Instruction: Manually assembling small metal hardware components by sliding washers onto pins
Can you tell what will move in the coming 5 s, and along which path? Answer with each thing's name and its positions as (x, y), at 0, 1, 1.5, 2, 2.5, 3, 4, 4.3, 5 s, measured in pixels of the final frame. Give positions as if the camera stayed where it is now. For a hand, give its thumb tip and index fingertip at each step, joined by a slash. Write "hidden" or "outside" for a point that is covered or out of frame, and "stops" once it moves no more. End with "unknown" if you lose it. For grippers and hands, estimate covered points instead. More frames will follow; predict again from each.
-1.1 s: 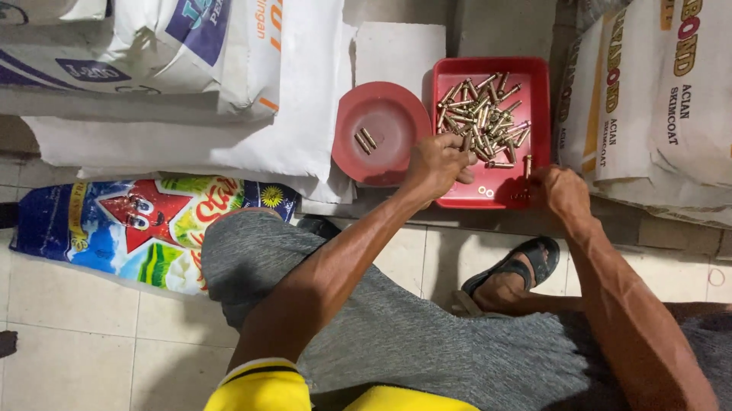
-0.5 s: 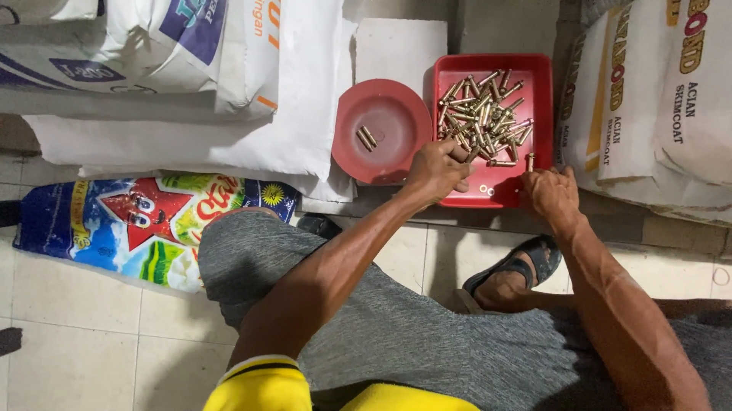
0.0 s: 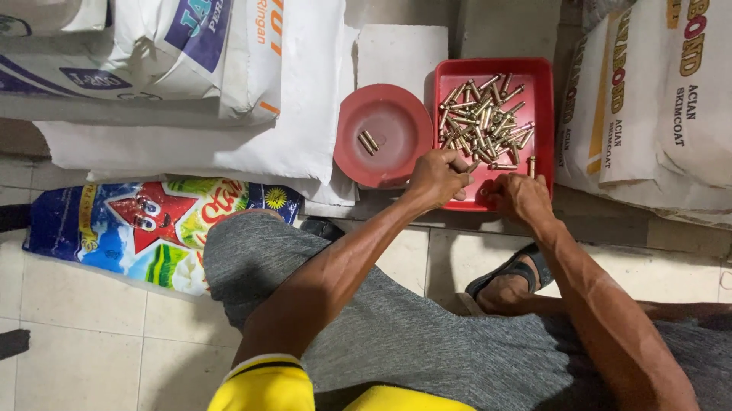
brass anchor bolt: (470, 168) (468, 162) (466, 157) (469, 163) (469, 162) (473, 166) (471, 158) (473, 157) (481, 156)
small metal washer: (489, 195) (477, 158) (468, 154) (475, 162) (476, 162) (482, 166) (482, 157) (488, 156) (504, 155)
left hand: (468, 179)/(469, 172) (466, 174)/(470, 165) (466, 164)/(466, 156) (473, 168)/(473, 162) (469, 169)/(472, 166) (464, 173)/(466, 175) (468, 165)/(470, 167) (470, 164)/(472, 165) (475, 163)/(481, 157)
right hand: (509, 192)/(505, 186) (480, 159)/(482, 151) (500, 165)/(500, 156) (508, 174)/(508, 165) (487, 164)/(486, 152) (488, 155)/(489, 174) (485, 156)/(483, 151) (491, 155)/(491, 146) (495, 147)/(496, 167)

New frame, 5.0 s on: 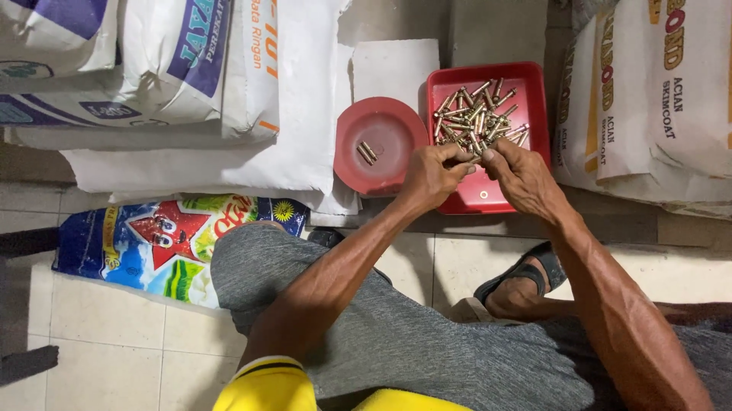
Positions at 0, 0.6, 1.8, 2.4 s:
brass anchor bolt: (471, 161) (477, 141) (494, 127) (503, 132)
small metal washer: (479, 160) (486, 141) (504, 129) (514, 134)
left hand: (466, 168)/(471, 161) (463, 135)/(461, 132) (477, 115)/(469, 119) (488, 127)/(483, 126)
right hand: (484, 151)/(487, 170) (488, 148)/(483, 132) (512, 125)/(505, 142) (540, 109)/(523, 171)

